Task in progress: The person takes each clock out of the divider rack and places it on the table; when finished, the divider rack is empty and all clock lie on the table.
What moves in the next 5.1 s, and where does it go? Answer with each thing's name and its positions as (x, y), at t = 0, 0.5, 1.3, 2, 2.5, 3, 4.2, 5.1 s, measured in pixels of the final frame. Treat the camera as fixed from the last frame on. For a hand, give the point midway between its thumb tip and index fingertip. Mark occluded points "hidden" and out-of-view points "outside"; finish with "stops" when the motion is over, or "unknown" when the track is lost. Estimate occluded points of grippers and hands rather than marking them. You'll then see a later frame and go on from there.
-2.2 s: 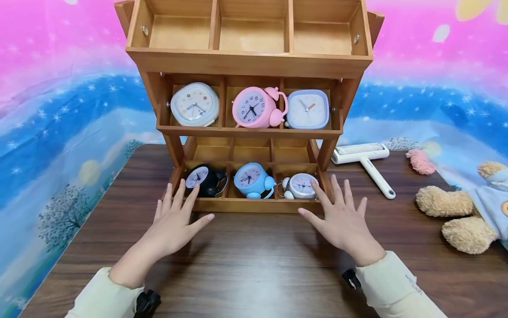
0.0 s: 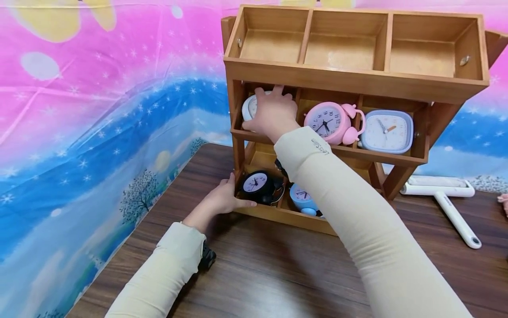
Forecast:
white and mint rounded clock: (259, 110) (255, 107) (247, 214) (241, 242) (242, 245) (249, 243) stops
right hand: (246, 108) (240, 102) (231, 215) (228, 241) (228, 243) (238, 180) (303, 122) (303, 114)

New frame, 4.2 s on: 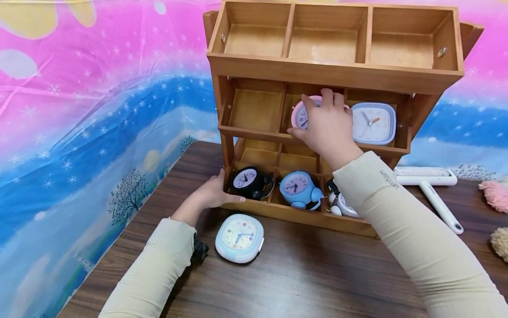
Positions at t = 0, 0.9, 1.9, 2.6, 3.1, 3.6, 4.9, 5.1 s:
pink twin-bell alarm clock: (311, 115) (308, 110) (304, 116) (297, 162) (295, 210) (296, 235) (298, 241) (299, 240)
right hand: (290, 117) (289, 110) (287, 106) (277, 156) (275, 202) (277, 226) (280, 231) (282, 223)

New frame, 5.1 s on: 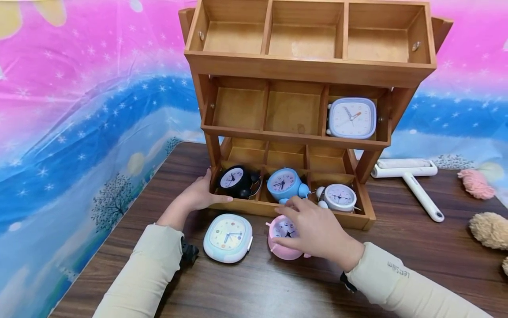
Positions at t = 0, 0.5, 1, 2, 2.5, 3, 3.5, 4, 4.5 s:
right hand: (270, 221) (299, 144) (327, 117) (326, 113) (326, 112) (326, 112) (328, 104) (330, 99) (328, 118)

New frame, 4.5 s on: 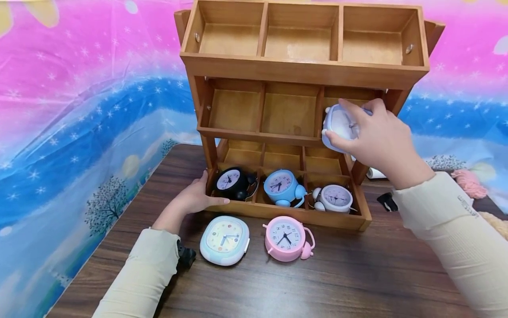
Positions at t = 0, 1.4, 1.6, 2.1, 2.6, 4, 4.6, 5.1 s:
lavender square clock: (344, 128) (354, 229) (353, 235) (352, 241) (349, 241) (333, 235) stops
right hand: (324, 119) (324, 219) (324, 226) (324, 232) (324, 233) (233, 179) (218, 180) (218, 182)

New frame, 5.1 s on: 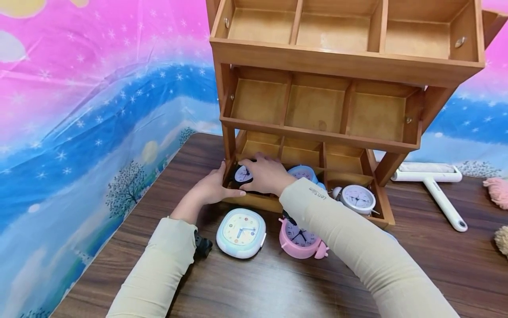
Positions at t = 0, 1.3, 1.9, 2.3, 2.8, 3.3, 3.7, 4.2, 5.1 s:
black twin-bell alarm clock: (247, 177) (253, 169) (243, 198) (230, 232) (219, 275) (217, 290) (220, 283) stops
right hand: (236, 175) (242, 167) (235, 199) (222, 233) (209, 274) (206, 290) (209, 283) (209, 283) (261, 180)

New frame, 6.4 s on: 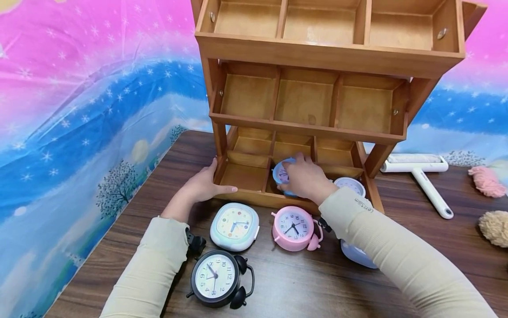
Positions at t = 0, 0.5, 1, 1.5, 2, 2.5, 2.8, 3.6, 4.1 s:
blue twin-bell alarm clock: (289, 174) (288, 168) (286, 178) (285, 206) (291, 243) (291, 274) (292, 283) (295, 277) (297, 277)
right hand: (275, 177) (275, 170) (272, 176) (272, 200) (274, 235) (273, 267) (273, 279) (277, 270) (273, 266)

